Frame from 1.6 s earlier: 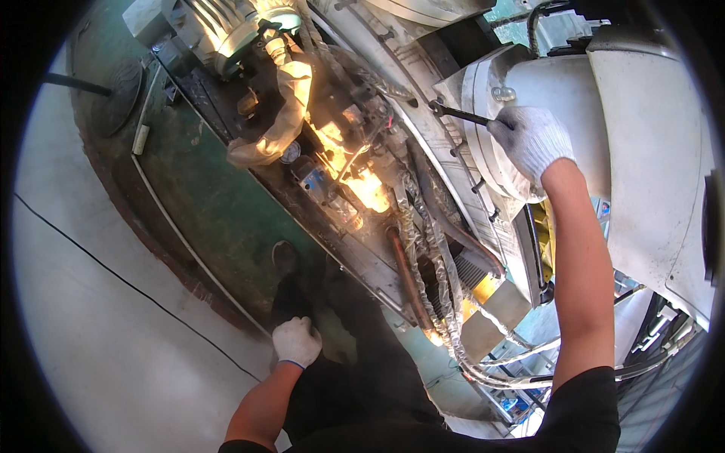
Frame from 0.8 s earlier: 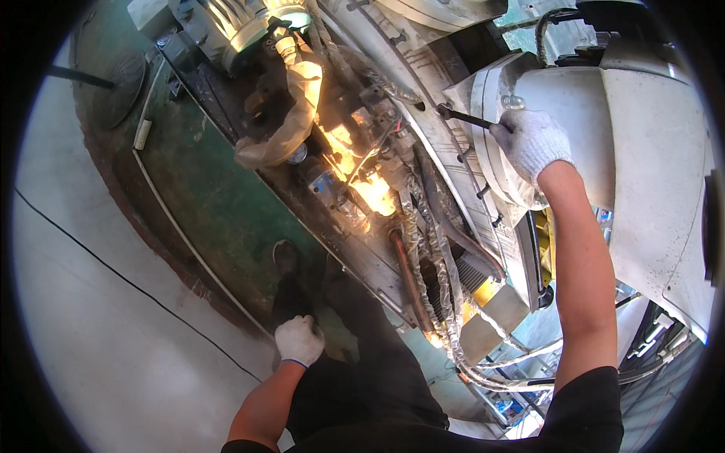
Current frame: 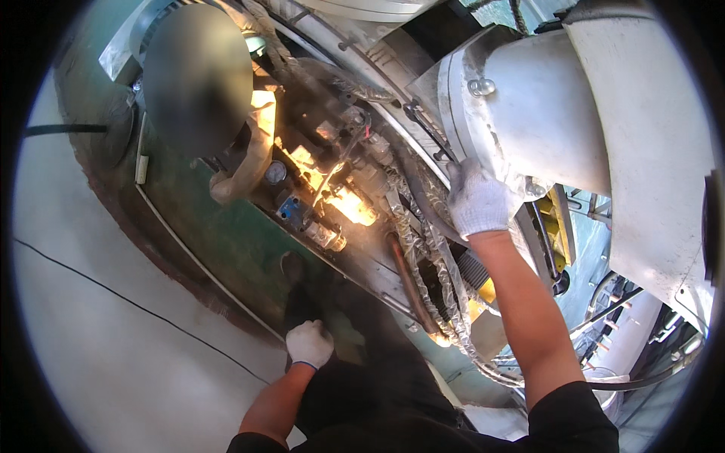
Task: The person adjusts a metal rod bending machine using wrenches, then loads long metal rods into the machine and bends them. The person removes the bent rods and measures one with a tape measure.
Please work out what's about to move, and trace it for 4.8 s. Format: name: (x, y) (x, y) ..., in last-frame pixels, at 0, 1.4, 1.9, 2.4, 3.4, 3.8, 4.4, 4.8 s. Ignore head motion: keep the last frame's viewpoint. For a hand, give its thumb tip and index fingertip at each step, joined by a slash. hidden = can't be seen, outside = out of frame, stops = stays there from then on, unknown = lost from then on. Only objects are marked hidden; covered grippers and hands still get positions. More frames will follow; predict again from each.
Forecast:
left hand: (324, 332)/(319, 333) (273, 329)/(263, 317) (318, 362)/(313, 352) (487, 410)/(487, 405) (574, 327)/(569, 324) (612, 271)/(609, 267) (650, 216)/(647, 213) (665, 163)/(662, 161)

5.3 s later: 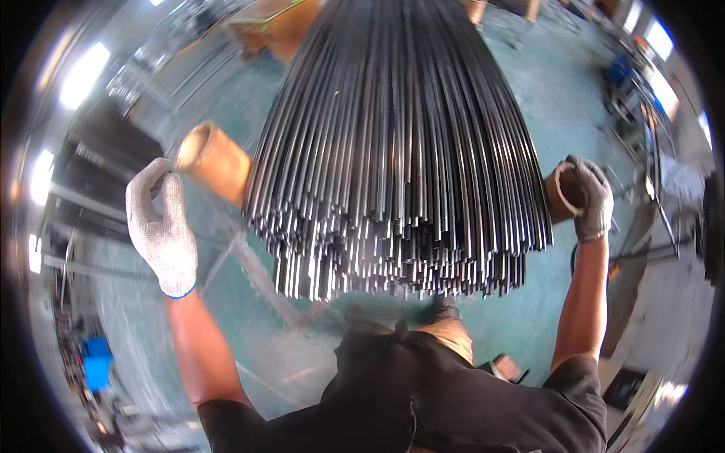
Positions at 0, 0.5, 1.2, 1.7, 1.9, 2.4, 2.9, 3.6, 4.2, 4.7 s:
bundle of dark metal rods: hidden hidden hidden (456, 164) (428, 187) (394, 317) outside outside outside outside
left hand: (173, 180)/(167, 169) (225, 151)/(214, 148) (228, 152)/(222, 158) (224, 152)/(225, 145) (200, 173)/(203, 159) (349, 302)/(371, 330) (330, 421)/(338, 432) outside outside outside
right hand: (584, 170)/(575, 162) (459, 181)/(503, 179) (476, 196)/(504, 191) (468, 249)/(473, 282) (419, 367)/(424, 392) outside outside outside outside outside

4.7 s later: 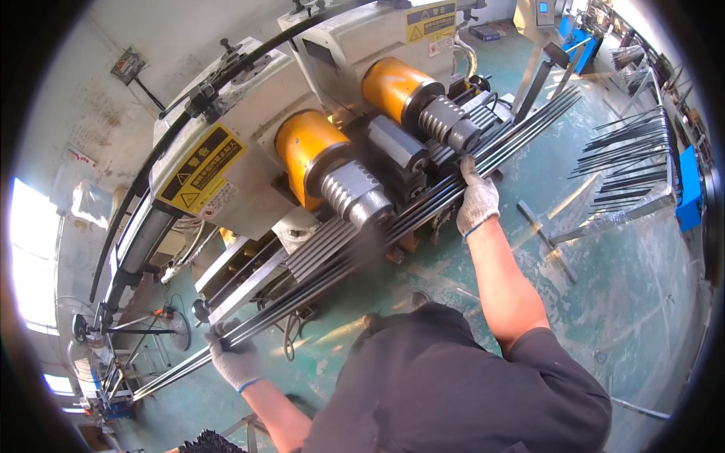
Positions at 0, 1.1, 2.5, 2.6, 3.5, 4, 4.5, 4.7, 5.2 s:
bundle of dark metal rods: (379, 240) (390, 194) (310, 257) (294, 266) (222, 318) (305, 248) (390, 179) stops
left hand: (202, 336)/(213, 329) (223, 311)/(231, 297) (247, 300)/(261, 285) (246, 297)/(261, 281) (173, 377)/(175, 368) (185, 393)/(191, 376) (343, 323)/(345, 320) (340, 319)/(339, 319) (351, 345)/(351, 345)
right hand: (467, 155)/(468, 153) (418, 166)/(409, 164) (445, 226)/(440, 229) (446, 228)/(442, 231) (442, 302)/(443, 309) (424, 293)/(428, 299) (471, 258)/(475, 266) (478, 274)/(482, 282) (513, 267)/(516, 269)

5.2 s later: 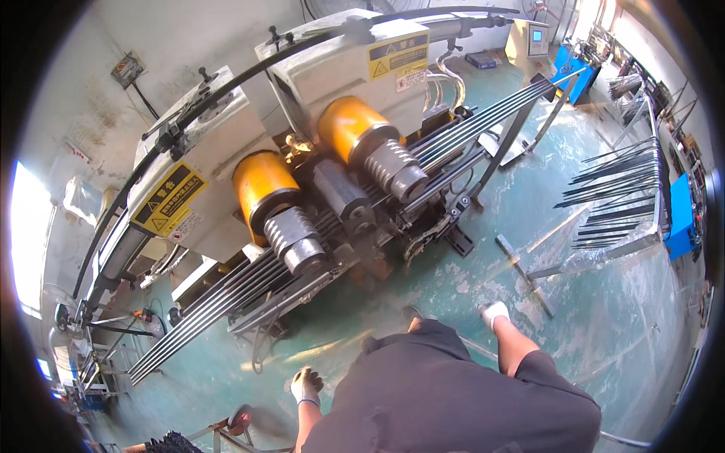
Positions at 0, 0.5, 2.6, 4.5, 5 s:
bundle of dark metal rods: (334, 223) (334, 223) (368, 198) (362, 224) (362, 241)
left hand: (312, 369)/(312, 368) (187, 352)/(198, 337) (86, 48)/(90, 46) (110, 84)/(114, 92) (121, 96)/(124, 102)
right hand: (481, 305)/(485, 307) (505, 123)/(509, 120) outside unknown

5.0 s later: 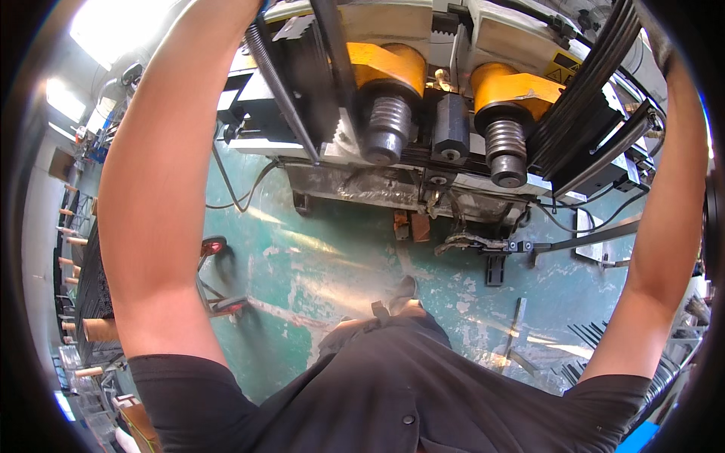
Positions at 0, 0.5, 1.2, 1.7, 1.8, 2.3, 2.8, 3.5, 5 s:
bundle of dark metal rods: (439, 170) (298, 325) (240, 382) (207, 403) (203, 407) (187, 417) (172, 414) stops
left hand: outside (159, 212)/(154, 198) (182, 389)/(180, 387) (185, 425)/(183, 425) (183, 428)/(181, 428) (173, 431)/(171, 432) (162, 426)/(161, 426) (164, 416)/(164, 415) (171, 418)/(170, 415)

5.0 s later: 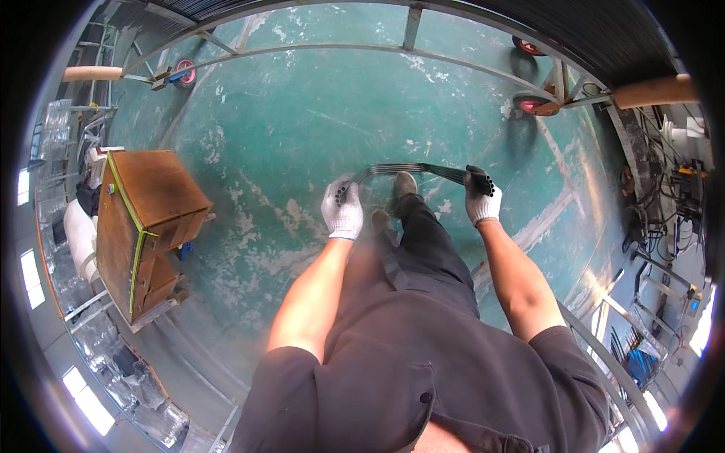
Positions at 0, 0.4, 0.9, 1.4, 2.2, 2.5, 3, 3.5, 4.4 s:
bundle of dark metal rods: (397, 169) (398, 159) (394, 154) (399, 156) (393, 156) (382, 157) (399, 154) stops
single dark metal rod: hidden hidden hidden (404, 149) (450, 58) (392, 116) (378, 127) (374, 135) (394, 148)
left hand: (353, 185)/(349, 178) (351, 180)/(346, 174) (349, 172)/(345, 167) (351, 174)/(347, 168) (354, 180)/(349, 174) (354, 181)/(351, 175) (333, 182)/(344, 174) (353, 176)/(348, 169) (355, 178)/(349, 172)
right hand: (470, 174)/(469, 169) (473, 170)/(475, 165) (481, 153)/(485, 152) (513, 124)/(513, 122) (468, 121)/(473, 121) (391, 163)/(396, 158) (341, 189)/(346, 180) (488, 162)/(488, 161) (493, 171)/(494, 172)

